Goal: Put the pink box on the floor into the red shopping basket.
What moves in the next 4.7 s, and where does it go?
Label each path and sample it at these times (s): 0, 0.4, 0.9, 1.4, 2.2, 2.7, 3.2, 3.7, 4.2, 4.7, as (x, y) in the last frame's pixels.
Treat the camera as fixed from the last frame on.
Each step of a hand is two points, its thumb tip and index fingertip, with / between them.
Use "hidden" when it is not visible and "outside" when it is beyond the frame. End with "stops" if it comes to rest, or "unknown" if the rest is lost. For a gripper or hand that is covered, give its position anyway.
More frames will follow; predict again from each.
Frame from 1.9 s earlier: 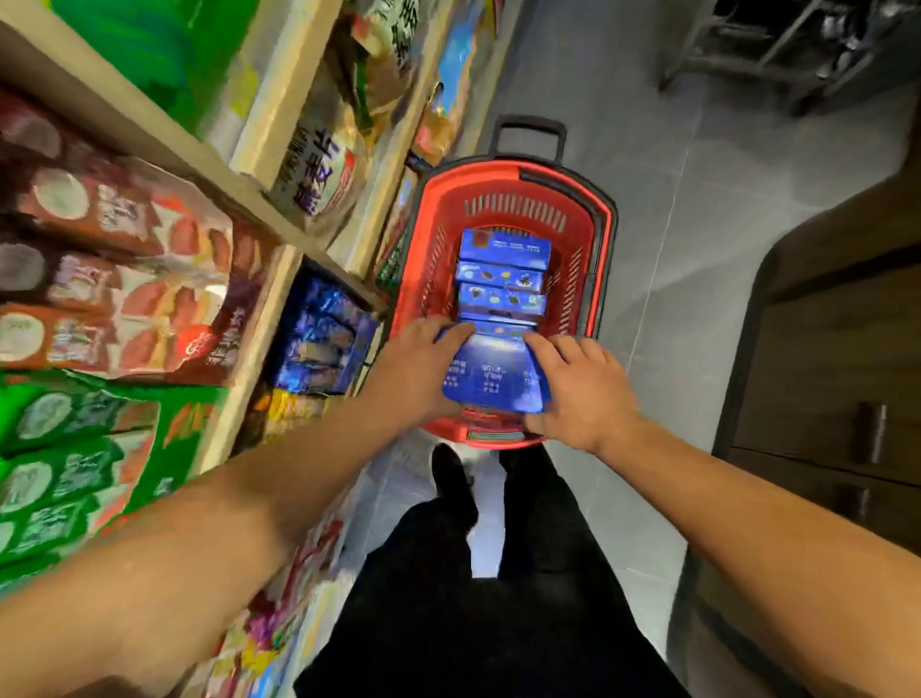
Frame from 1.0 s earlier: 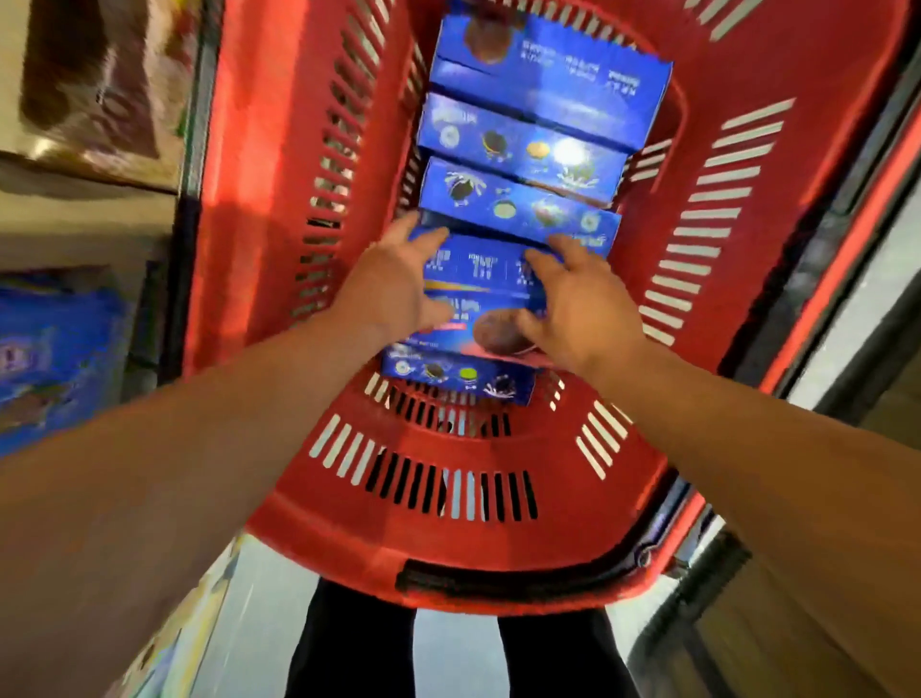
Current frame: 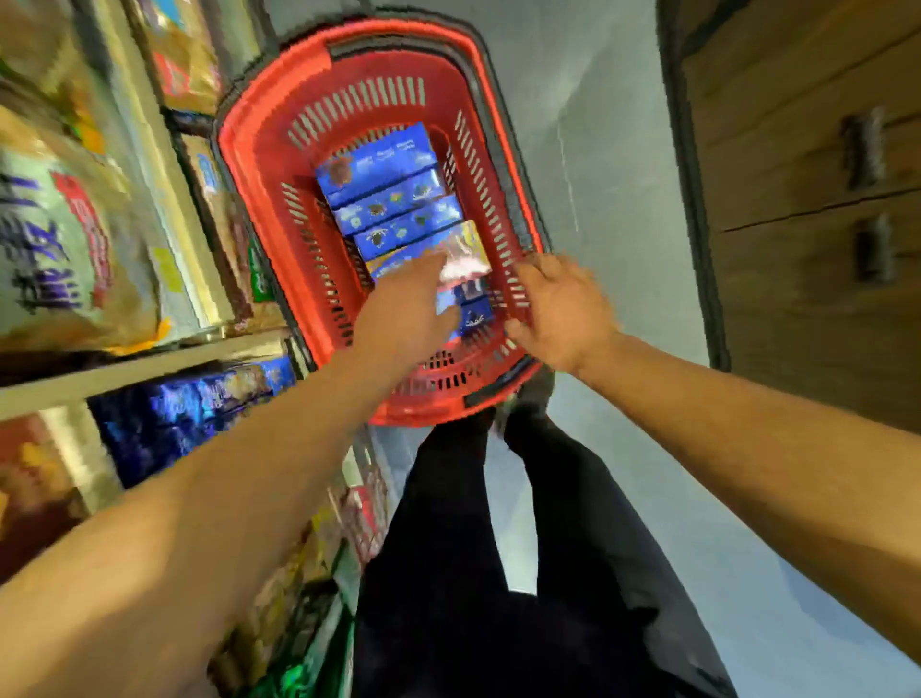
left hand: (452, 307)/(440, 269) (721, 531)/(727, 452) outside outside outside outside outside outside outside outside
right hand: (507, 323)/(517, 273) (733, 556)/(779, 506) outside outside outside outside outside outside outside outside

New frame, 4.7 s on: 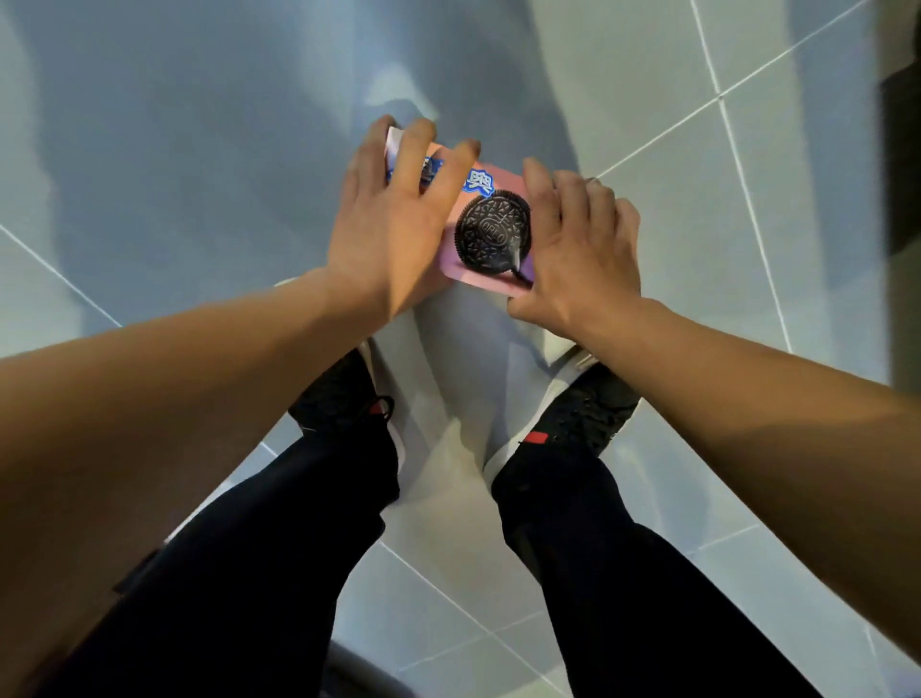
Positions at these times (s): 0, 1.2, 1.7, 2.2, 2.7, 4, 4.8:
pink Oreo box: (482, 219) hidden hidden hidden hidden outside outside

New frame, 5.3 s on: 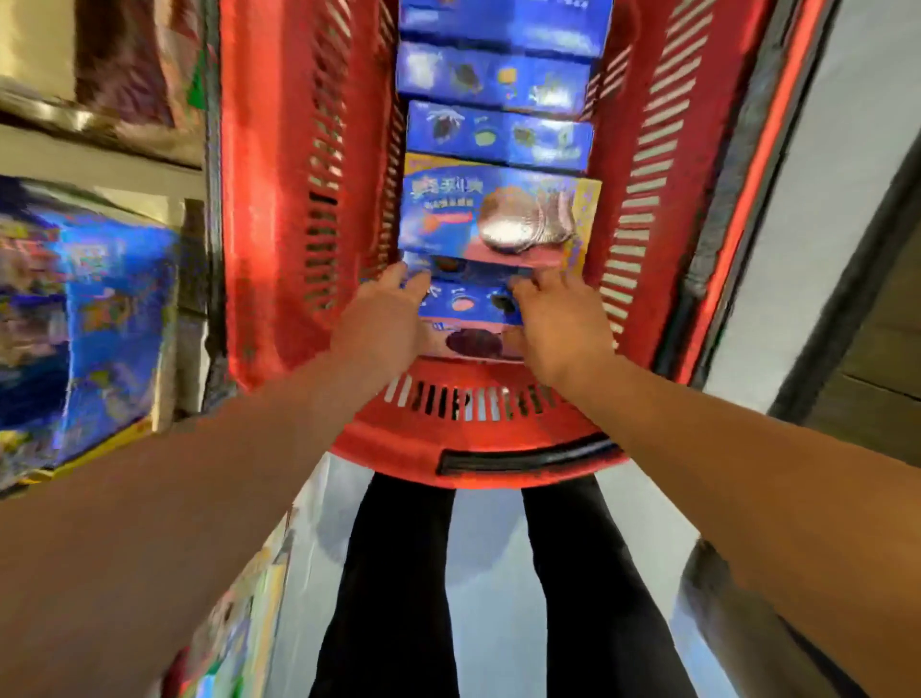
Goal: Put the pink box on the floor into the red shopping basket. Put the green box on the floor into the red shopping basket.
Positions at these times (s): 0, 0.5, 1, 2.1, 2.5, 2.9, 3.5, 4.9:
pink Oreo box: (471, 317) (525, 364) hidden hidden hidden hidden hidden hidden
left hand: (431, 335)/(423, 271) (488, 363)/(482, 276) outside outside outside outside outside outside
right hand: (508, 338)/(519, 279) (567, 451)/(611, 350) outside outside outside outside outside outside

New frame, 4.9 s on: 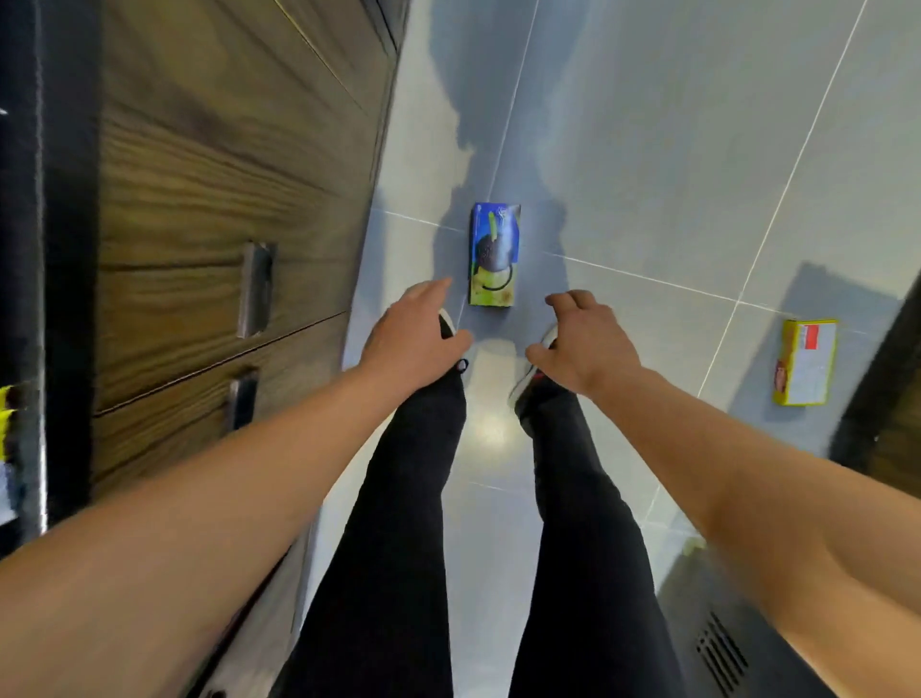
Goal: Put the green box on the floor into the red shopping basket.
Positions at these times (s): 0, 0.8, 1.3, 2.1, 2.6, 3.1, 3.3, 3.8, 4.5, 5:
green and blue Oreo box: (494, 255) (497, 253) (589, 238) outside outside outside outside outside outside outside
left hand: (464, 331)/(442, 275) (489, 273)/(481, 269) (568, 279)/(554, 271) outside outside outside outside outside outside outside
right hand: (531, 348)/(552, 297) (504, 277)/(507, 272) (589, 256)/(601, 261) outside outside outside outside outside outside outside

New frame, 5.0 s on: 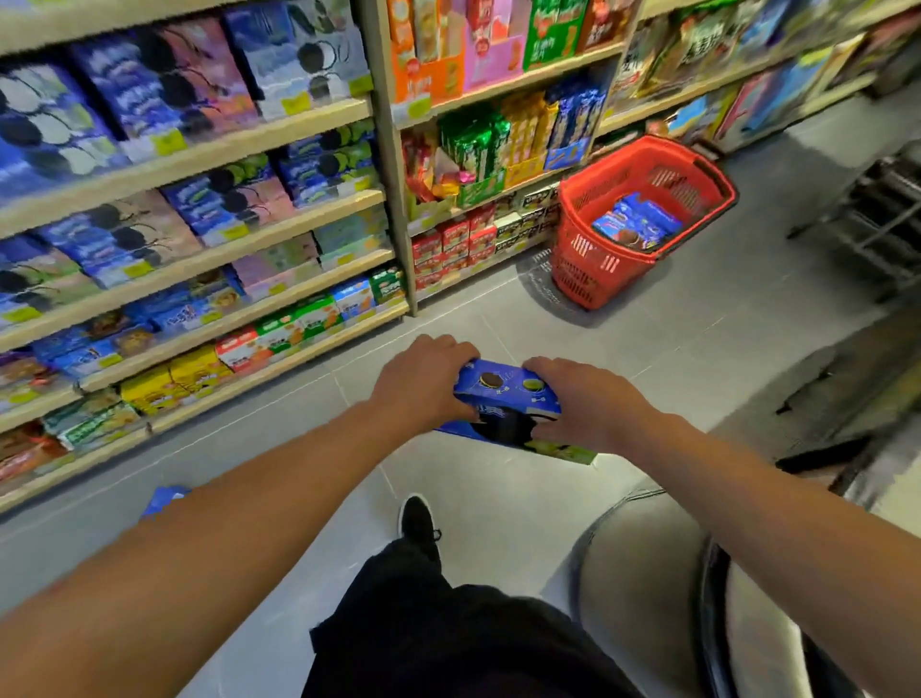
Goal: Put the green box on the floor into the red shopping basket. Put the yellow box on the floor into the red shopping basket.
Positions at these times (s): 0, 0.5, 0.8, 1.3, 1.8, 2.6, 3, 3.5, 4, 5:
green and blue Oreo box: (508, 407) (561, 250) (613, 181) (649, 139) (617, 215) (636, 192) (636, 192) hidden hidden hidden
left hand: (481, 413)/(479, 363) (533, 255)/(545, 229) (590, 190)/(593, 175) (628, 148)/(635, 135) (600, 220)/(605, 212) (616, 196)/(623, 193) (669, 150)/(678, 159) (635, 238)/(668, 265) (554, 403)/(595, 456) outside
right hand: (529, 431)/(521, 371) (569, 271)/(581, 239) (620, 198)/(628, 178) (656, 159)/(669, 136) (621, 230)/(634, 222) (638, 202)/(645, 207) (680, 166)/(704, 176) (590, 264)/(608, 297) (485, 431)/(484, 489) outside

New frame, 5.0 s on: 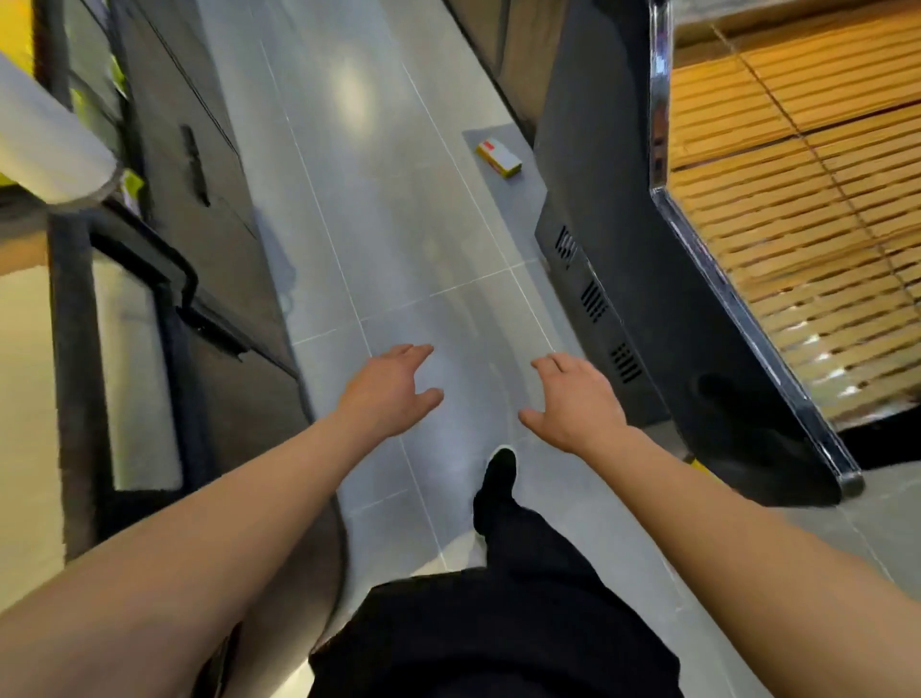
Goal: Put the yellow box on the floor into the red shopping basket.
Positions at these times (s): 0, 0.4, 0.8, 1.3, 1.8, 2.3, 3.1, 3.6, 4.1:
yellow Nabati wafer box: (499, 157) (499, 157) (499, 157) (499, 157) (499, 157) (499, 157) (500, 148) (497, 140) (482, 91)
left hand: (438, 390)/(425, 343) (446, 198)/(432, 168) (413, 31)/(409, 23) outside (466, 3)/outside (479, 132)/(496, 124) (485, 148)/(502, 145) (486, 134)/(495, 131) (472, 81)/(476, 85)
right hand: (520, 404)/(535, 354) (511, 221)/(519, 191) (457, 66)/(474, 52) outside (484, 24)/(499, 29) (491, 149)/(506, 141) (500, 158)/(514, 143) (498, 150)/(506, 146) (487, 96)/(495, 98)

